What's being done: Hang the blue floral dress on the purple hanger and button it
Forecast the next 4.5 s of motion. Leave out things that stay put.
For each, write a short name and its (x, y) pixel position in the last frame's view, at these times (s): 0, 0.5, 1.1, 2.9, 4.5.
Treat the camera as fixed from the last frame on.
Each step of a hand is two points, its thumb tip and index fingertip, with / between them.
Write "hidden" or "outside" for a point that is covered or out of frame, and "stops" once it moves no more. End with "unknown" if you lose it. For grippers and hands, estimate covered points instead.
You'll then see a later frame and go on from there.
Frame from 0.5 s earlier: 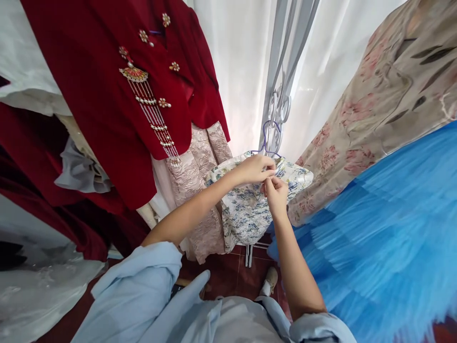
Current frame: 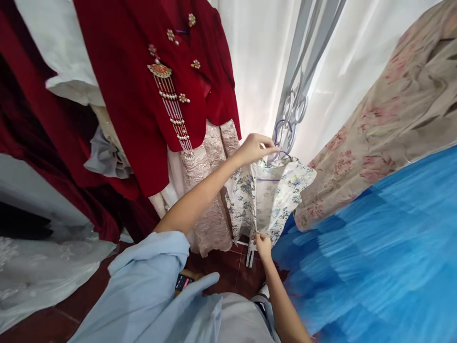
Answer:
white dress with blue flowers: (268, 198) (252, 213) (269, 264) (269, 200) hidden
purple wire hanger: (278, 154) (252, 148) (274, 167) (275, 147) hidden
left hand: (275, 144)/(271, 147) (228, 166)/(228, 173) (248, 261)/(247, 260) (252, 143)/(256, 143) unknown
right hand: (257, 230)/(256, 240) (248, 235)/(251, 231) (283, 240)/(289, 246) (306, 176)/(302, 175) (248, 286)/(240, 287)

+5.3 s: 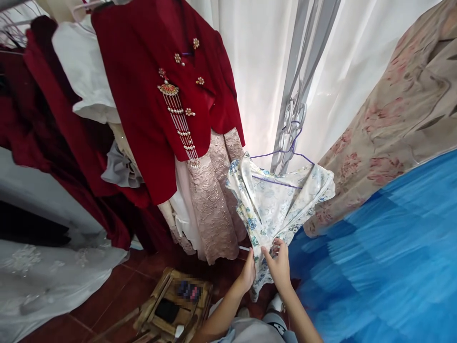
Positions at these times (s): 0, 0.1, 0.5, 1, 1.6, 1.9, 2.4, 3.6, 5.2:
white dress with blue flowers: (275, 210) (275, 210) (274, 209) (273, 208) (273, 216) (270, 214) (272, 217) (257, 216) (292, 243)
purple wire hanger: (286, 158) (286, 158) (286, 158) (286, 158) (286, 158) (286, 158) (286, 158) (265, 155) (304, 153)
left hand: (256, 248)/(266, 247) (259, 251)/(265, 248) (266, 254)/(264, 249) (249, 258)/(244, 244) (262, 265)/(260, 270) (257, 266)/(256, 271) (276, 180)/(282, 171) (234, 158)/(234, 171) (279, 169)/(277, 173)
right hand: (265, 246)/(271, 243) (264, 251)/(266, 252) (269, 254)/(271, 258) (259, 259)/(263, 270) (276, 204)/(281, 212) (285, 161)/(288, 165) (289, 168)/(289, 174) (255, 224)/(260, 213) (355, 244)/(352, 245)

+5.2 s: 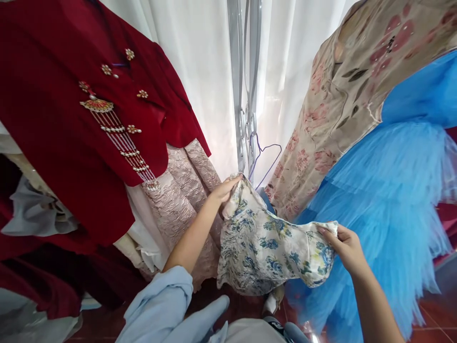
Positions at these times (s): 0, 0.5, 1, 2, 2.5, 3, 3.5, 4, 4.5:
white dress with blue flowers: (268, 246) (263, 205) hidden hidden hidden (251, 220) (250, 222) (247, 209) (249, 213)
purple wire hanger: (261, 158) (255, 156) hidden hidden hidden (247, 160) stops
left hand: (244, 176)/(244, 180) (224, 171)/(223, 172) unknown
right hand: (317, 231)/(316, 232) (302, 163)/(306, 167) unknown

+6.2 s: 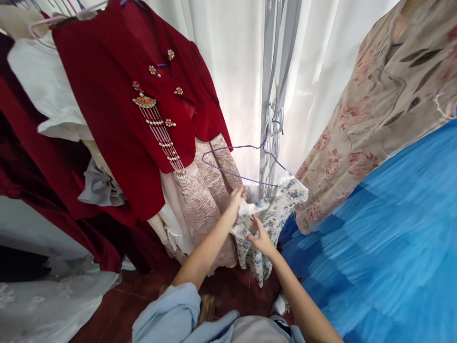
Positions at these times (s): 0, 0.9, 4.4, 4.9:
white dress with blue flowers: (266, 219) (267, 227) (267, 207) (267, 210)
purple wire hanger: (250, 160) (274, 160) stops
right hand: (247, 234)/(250, 224) (292, 161)/(296, 168) (267, 244)/(267, 243) (256, 249)/(261, 255)

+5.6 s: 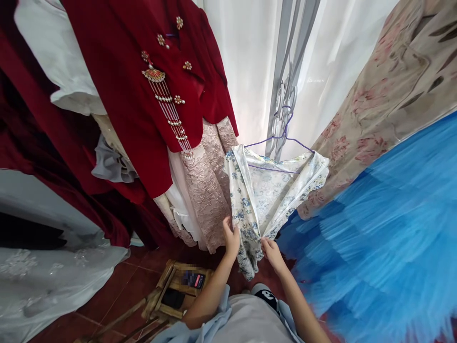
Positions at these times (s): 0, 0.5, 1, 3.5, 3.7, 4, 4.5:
white dress with blue flowers: (268, 198) (273, 195) (267, 196) (291, 258) (301, 246) (285, 230) (284, 204)
purple wire hanger: (281, 145) (281, 145) (281, 145) (281, 145) (281, 145) (281, 145) (294, 144)
left hand: (239, 229)/(234, 218) (261, 245)/(263, 248) (266, 242)/(266, 244) (280, 257)/(275, 256) (257, 221)/(251, 224) (241, 185)/(237, 188) (276, 154)/(271, 161)

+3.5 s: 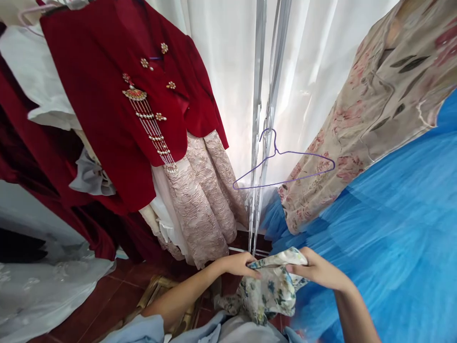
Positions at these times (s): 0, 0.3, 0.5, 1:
white dress with blue flowers: (270, 284) (279, 271) (261, 253) (264, 224)
purple wire hanger: (282, 167) (282, 167) (282, 167) (273, 157)
left hand: (260, 282)/(256, 279) (238, 240)/(233, 243) (219, 203)/(217, 205) (254, 173)/(251, 178)
right hand: (287, 270)/(295, 276) (318, 266)/(320, 276) (312, 256)/(305, 258) (319, 226)/(315, 225)

